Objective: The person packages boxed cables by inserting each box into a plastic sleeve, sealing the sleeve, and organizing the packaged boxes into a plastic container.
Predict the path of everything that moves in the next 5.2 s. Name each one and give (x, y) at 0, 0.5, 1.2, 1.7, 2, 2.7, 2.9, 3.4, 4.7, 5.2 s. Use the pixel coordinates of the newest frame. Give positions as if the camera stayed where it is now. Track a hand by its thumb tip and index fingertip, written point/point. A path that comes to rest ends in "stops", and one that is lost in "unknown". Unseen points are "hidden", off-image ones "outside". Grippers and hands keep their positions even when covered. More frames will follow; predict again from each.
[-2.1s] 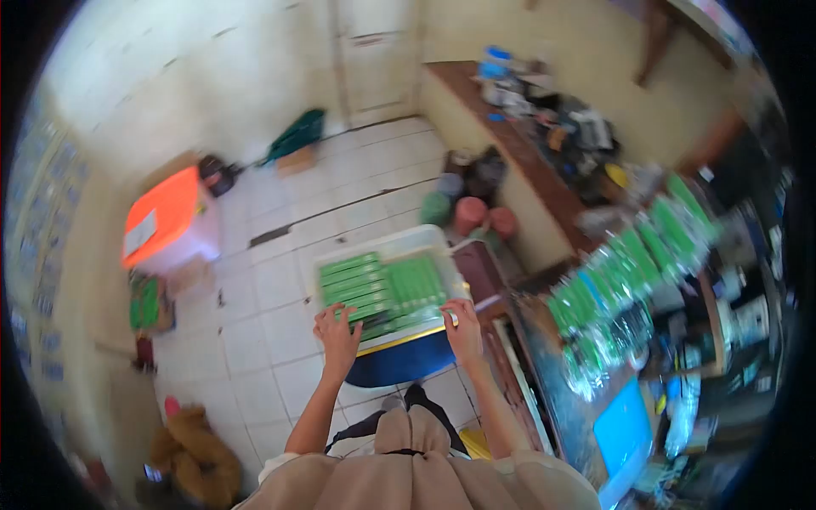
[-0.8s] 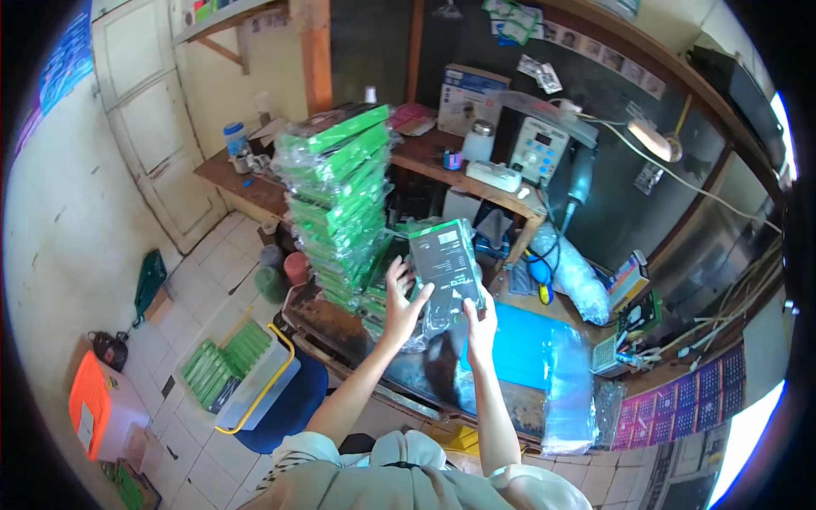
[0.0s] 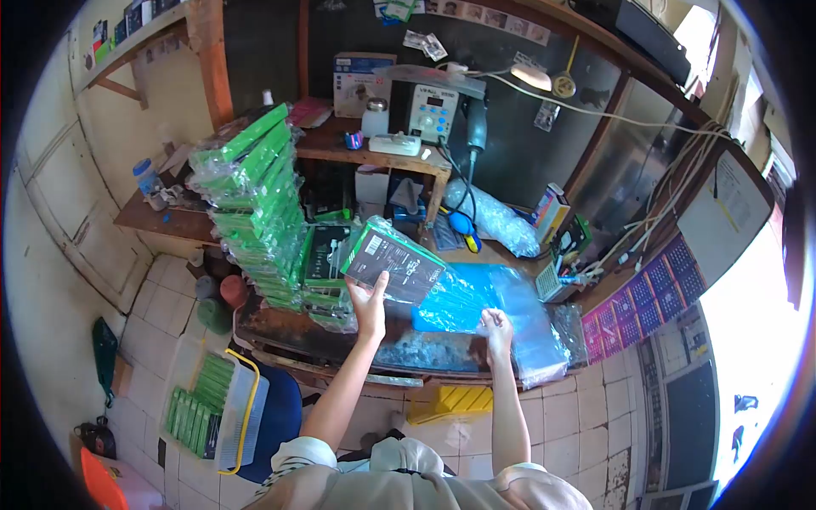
black and green cable box: (394, 263) (443, 308) stops
crinkled clear plastic wrapper: (436, 291) (431, 287) (413, 279) (375, 269) (421, 255) (489, 297) (493, 304) (532, 265) (502, 233) hidden
left hand: (384, 273)/(358, 258) (412, 269)/(407, 266) (368, 249)/(370, 259) (336, 240)/(312, 248) (385, 238)/(375, 245) (486, 312)/(479, 279) (492, 306)/(489, 291) (525, 259)/(517, 249) (502, 240)/(499, 241) (502, 242)/(500, 240)
right hand: (483, 313)/(482, 313) (491, 326)/(489, 324) (472, 321)/(474, 301) (465, 322)/(485, 301) (476, 300)/(494, 281) (496, 306)/(496, 296) (498, 311)/(498, 301) (537, 267)/(541, 257) (503, 235)/(498, 226) (502, 257)/(493, 233)

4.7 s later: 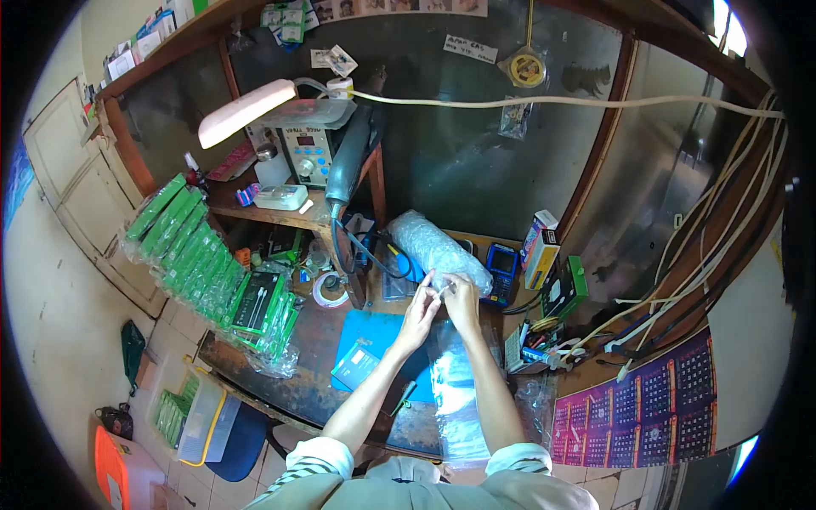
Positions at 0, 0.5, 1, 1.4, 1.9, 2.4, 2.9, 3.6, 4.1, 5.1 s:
clear plastic sleeve: hidden hidden (470, 393) (468, 410) (424, 435) (354, 429) (334, 445) (264, 445) (279, 448) (246, 452)
left hand: (438, 299)/(435, 300) (441, 301)/(440, 297) (455, 379)/(454, 369) (454, 390)/(454, 375) (395, 436)/(400, 410) (343, 411)/(342, 413) (329, 423)/(313, 420) (235, 406)/(230, 406) (269, 406)/(260, 410) (230, 429)/(217, 417)
right hand: (448, 290)/(443, 278) (447, 316)/(437, 286) (467, 416)/(478, 404) (483, 397)/(482, 396) (440, 400)/(447, 401) (353, 434)/(376, 423) (338, 444)/(343, 441) (284, 434)/(287, 431) (288, 441)/(282, 432) (272, 436)/(279, 433)

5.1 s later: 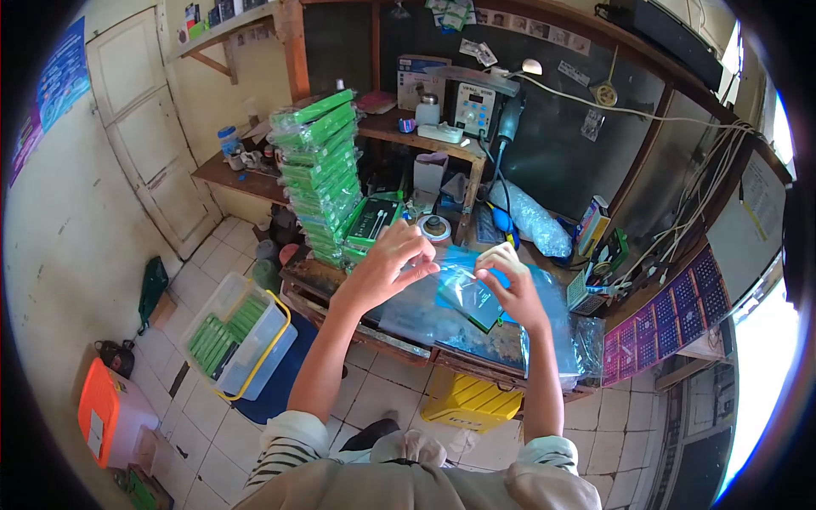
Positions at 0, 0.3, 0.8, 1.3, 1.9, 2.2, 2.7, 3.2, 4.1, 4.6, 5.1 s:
black and green cable box: (473, 300) (466, 297) (469, 301) (481, 272) (513, 255) (536, 222) (506, 237) (505, 247) (485, 249) (490, 232) (484, 229)
clear plastic sleeve: (436, 303) (427, 309) (419, 285) (416, 276) (422, 276) (431, 282) (422, 287) (414, 285) (423, 287) (440, 289) (444, 292)
left hand: (437, 272)/(426, 260) (438, 256)/(430, 253) (439, 246)/(433, 244) (438, 238)/(431, 235) (443, 244)/(438, 235) (453, 249)/(450, 240) (451, 247)/(448, 237) (439, 245)/(438, 236) (441, 257)/(440, 250) (460, 246)/(451, 207) (457, 249)/(454, 185)
right hand: (475, 278)/(478, 278) (474, 294)/(489, 265) (479, 316)/(498, 278) (487, 265)/(508, 244) (500, 266)/(508, 263) (515, 233)/(525, 226) (492, 251)/(498, 242) (492, 263)/(510, 243) (482, 264)/(490, 240) (482, 257)/(495, 232) (483, 253)/(513, 214)

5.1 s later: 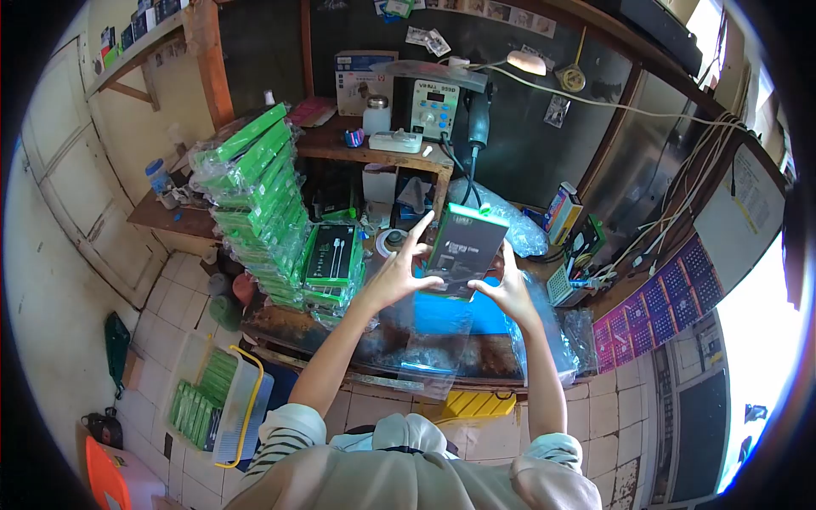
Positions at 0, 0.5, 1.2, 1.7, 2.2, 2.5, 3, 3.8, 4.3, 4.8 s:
black and green cable box: (464, 251) (452, 282) (448, 293) (436, 309) (464, 296) (447, 320) (439, 303) (445, 298) stops
clear plastic sleeve: (436, 337) (437, 334) (446, 312) (437, 286) (470, 252) (468, 273) (449, 265) (452, 268) (452, 286) (445, 300)
left hand: (442, 286)/(429, 212) (442, 276)/(446, 251) (441, 261)/(430, 259) (441, 252)/(436, 250) (449, 272)/(445, 248) (446, 265)/(444, 270) (420, 258)/(418, 259) (433, 258)/(422, 250) (441, 300)/(450, 260) (431, 312)/(425, 293)
right hand: (469, 282)/(496, 232) (474, 276)/(477, 250) (477, 261)/(486, 250) (450, 276)/(454, 278) (490, 240)/(489, 244) (490, 253)/(495, 249) (479, 253)/(474, 259) (473, 265)/(478, 272) (485, 264)/(495, 259) (450, 308)/(456, 291)

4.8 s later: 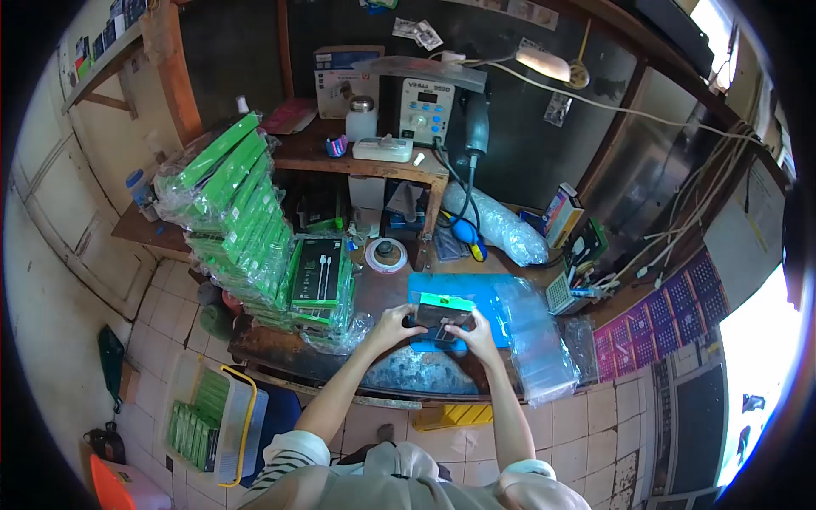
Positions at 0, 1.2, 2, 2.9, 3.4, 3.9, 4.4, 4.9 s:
black and green cable box: (441, 317) (376, 344) (206, 458) (202, 456) (213, 451) stops
clear plastic sleeve: (441, 317) (376, 344) (206, 458) (202, 456) (213, 451) stops
left hand: (426, 332)/(419, 311) (369, 379)/(351, 372) (229, 479)/(209, 470) (206, 470)/(192, 465) (203, 464)/(200, 464) (210, 465)/(202, 464) (254, 429)/(244, 420) (305, 320)/(285, 302)
right hand: (447, 327)/(452, 309) (401, 386)/(407, 375) (238, 465)/(224, 440) (211, 438)/(198, 435) (216, 432)/(205, 425) (210, 419)/(204, 415) (349, 420)/(347, 416) (355, 311)/(359, 299)

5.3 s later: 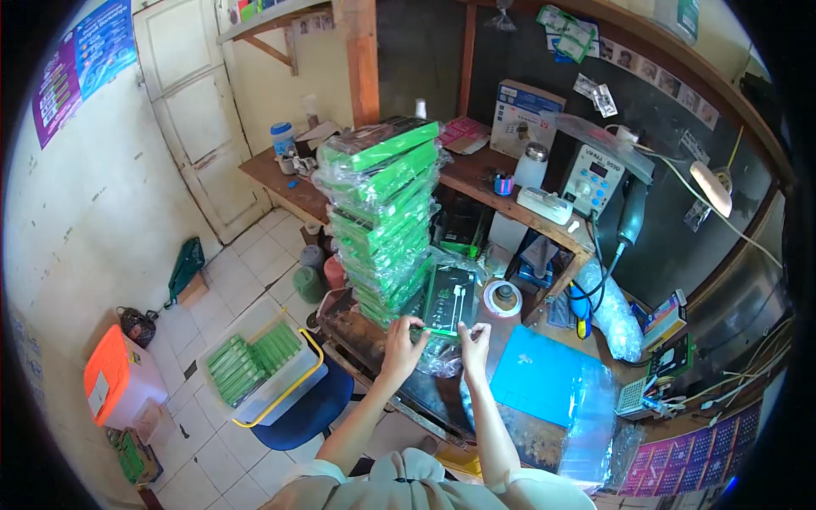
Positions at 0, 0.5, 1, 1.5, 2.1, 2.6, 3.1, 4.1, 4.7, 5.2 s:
black and green cable box: (449, 301) (493, 355) (511, 409) (549, 406) stops
crinkled clear plastic wrapper: (450, 291) (492, 322) (520, 376) (516, 391) (586, 400) (654, 416) (604, 429) (618, 386) (617, 347) (610, 328)
left hand: (428, 333)/(418, 322) (485, 312)/(450, 278) (511, 352)/(490, 321) (485, 376)/(470, 345) (500, 397)/(494, 362) (537, 405)/(536, 369) (608, 408)/(613, 386) (612, 376)/(614, 364) (623, 336)/(625, 328) (615, 327)/(616, 320)
right hand: (462, 323)/(473, 330) (508, 382)/(523, 373) (502, 436)/(514, 424) (586, 426)/(586, 424) (632, 388)/(629, 383) (697, 429)/(701, 422) (630, 446)/(635, 441) (629, 395)/(636, 381) (619, 356)/(629, 343) (613, 337)/(617, 325)

